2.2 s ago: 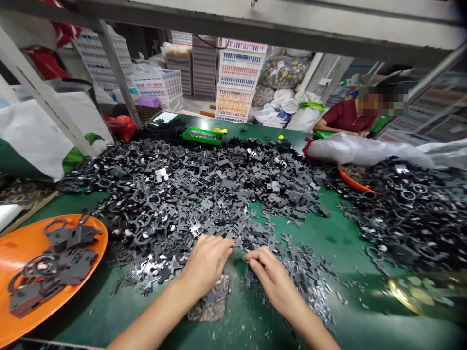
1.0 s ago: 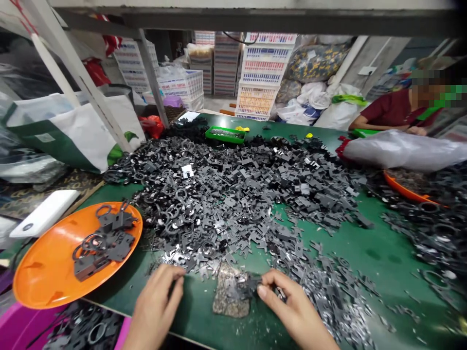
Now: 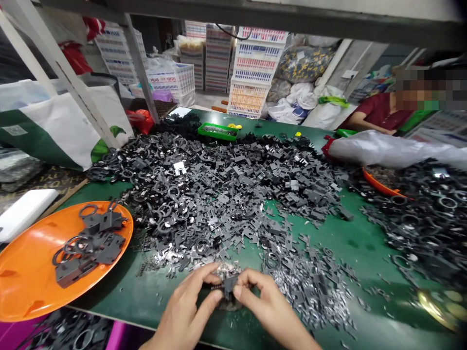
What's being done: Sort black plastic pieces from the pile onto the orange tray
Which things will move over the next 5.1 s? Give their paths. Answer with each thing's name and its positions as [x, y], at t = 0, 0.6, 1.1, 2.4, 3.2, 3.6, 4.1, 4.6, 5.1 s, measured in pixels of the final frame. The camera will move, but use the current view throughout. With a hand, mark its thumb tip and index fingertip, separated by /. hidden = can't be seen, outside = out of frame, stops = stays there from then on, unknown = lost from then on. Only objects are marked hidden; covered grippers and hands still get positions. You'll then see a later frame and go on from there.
black plastic lock-shaped assembly: [229, 284] [228, 286] [229, 282] [226, 289] [231, 311] [232, 304] stops
left hand: [214, 293]/[216, 267] [220, 297]/[227, 278] [218, 298]/[235, 287] [222, 299]/[220, 281] [224, 298]/[225, 289] [220, 296]/[225, 287] [223, 298]/[227, 288] [223, 298]/[227, 289] [223, 296]/[222, 289]
right hand: [233, 287]/[240, 299] [241, 285]/[243, 294] [242, 280]/[240, 280] [231, 290]/[222, 282] [220, 298]/[216, 295] [235, 288]/[233, 288] [231, 282]/[234, 290] [233, 288]/[233, 294] [228, 267]/[228, 262]

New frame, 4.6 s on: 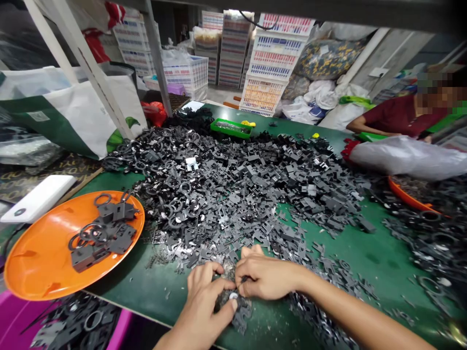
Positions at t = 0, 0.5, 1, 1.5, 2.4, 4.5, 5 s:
black plastic lock-shaped assembly: [242, 310] [242, 307] [241, 303] [240, 303] [236, 303] hidden [76, 228]
left hand: [232, 301]/[236, 293] [231, 300]/[231, 292] [229, 298]/[228, 291] [228, 297]/[226, 289] [228, 317]/[238, 297] unknown
right hand: [243, 293]/[243, 299] [239, 270]/[239, 265] [271, 216]/[270, 217] [272, 205]/[272, 196] [252, 314]/[246, 306] [228, 220]/[228, 216] [260, 293]/[259, 288]

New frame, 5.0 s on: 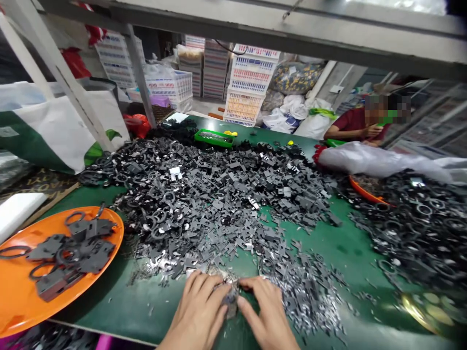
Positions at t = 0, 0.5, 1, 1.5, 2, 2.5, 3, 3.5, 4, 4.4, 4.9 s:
black plastic lock-shaped assembly: [231, 297] [226, 292] [226, 292] [226, 292] [232, 288] [237, 284] [235, 286] [229, 288] [222, 292] [220, 293] [202, 300]
left hand: [220, 305]/[233, 289] [232, 255]/[241, 254] [234, 254]/[239, 252] [231, 246]/[236, 247] [245, 262]/[249, 263] [233, 280]/[240, 271] [232, 292]/[238, 276] [141, 279]/[144, 273] [138, 278]/[137, 274] [134, 278]/[129, 284] [183, 312]/[183, 307]
right hand: [244, 294]/[243, 289] [240, 272]/[233, 273] [253, 273]/[251, 278] [257, 272]/[255, 278] [256, 273]/[251, 272] [248, 282]/[249, 272] [241, 289]/[240, 288] [237, 286]/[236, 293] [227, 293]/[227, 299] [223, 297]/[222, 303] [207, 301]/[209, 312]

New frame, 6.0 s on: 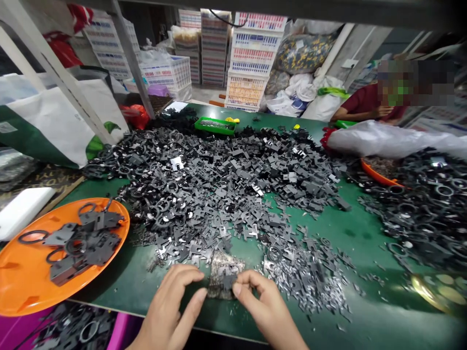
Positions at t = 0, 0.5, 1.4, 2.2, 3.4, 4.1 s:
black plastic ring piece: hidden hidden hidden hidden [237, 222] [216, 280]
left hand: [201, 293]/[206, 280] [220, 289]/[222, 262] [221, 287]/[222, 284] [222, 289]/[224, 282] [218, 268]/[215, 248] [229, 282]/[223, 262]
right hand: [233, 285]/[237, 298] [244, 278]/[246, 289] [241, 278]/[243, 287] [237, 272]/[239, 275] [229, 225]/[233, 227] [242, 280]/[233, 271]

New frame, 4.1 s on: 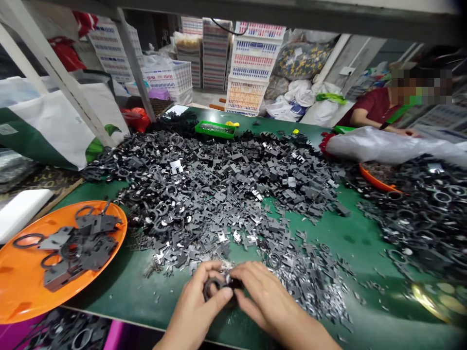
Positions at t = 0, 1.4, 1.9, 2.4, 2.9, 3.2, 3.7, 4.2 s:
black plastic lock-shaped assembly: hidden [231, 307] [232, 299] [231, 298] [231, 296] stops
black plastic ring piece: [214, 287] [210, 291] [217, 283] [215, 281] [216, 279] [220, 275] [226, 267] [227, 267]
black plastic cover plate: hidden hidden hidden hidden hidden hidden [256, 205] [231, 292]
left hand: [227, 289]/[220, 268] [224, 290]/[226, 278] [224, 291]/[227, 280] [224, 291]/[227, 282] [223, 291]/[227, 281] [223, 289]/[224, 281] [215, 280]/[215, 267] [225, 294]/[226, 273]
right hand: [240, 288]/[230, 278] [218, 286]/[215, 285] [233, 280]/[229, 283] [230, 278]/[236, 287] [230, 276]/[236, 283] [228, 255]/[232, 255] [262, 208]/[257, 209] [240, 304]/[236, 289]

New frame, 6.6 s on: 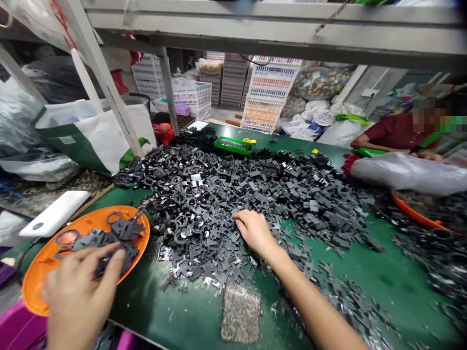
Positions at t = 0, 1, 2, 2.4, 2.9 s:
left hand: [129, 257]/[127, 247] [245, 329]/[248, 318] [171, 288]/[174, 278] [177, 283]/[177, 279] [205, 286]/[210, 272]
right hand: [239, 220]/[233, 219] [279, 276]/[276, 279] [280, 284]/[273, 285] [260, 289]/[256, 294] [256, 297]/[250, 301]

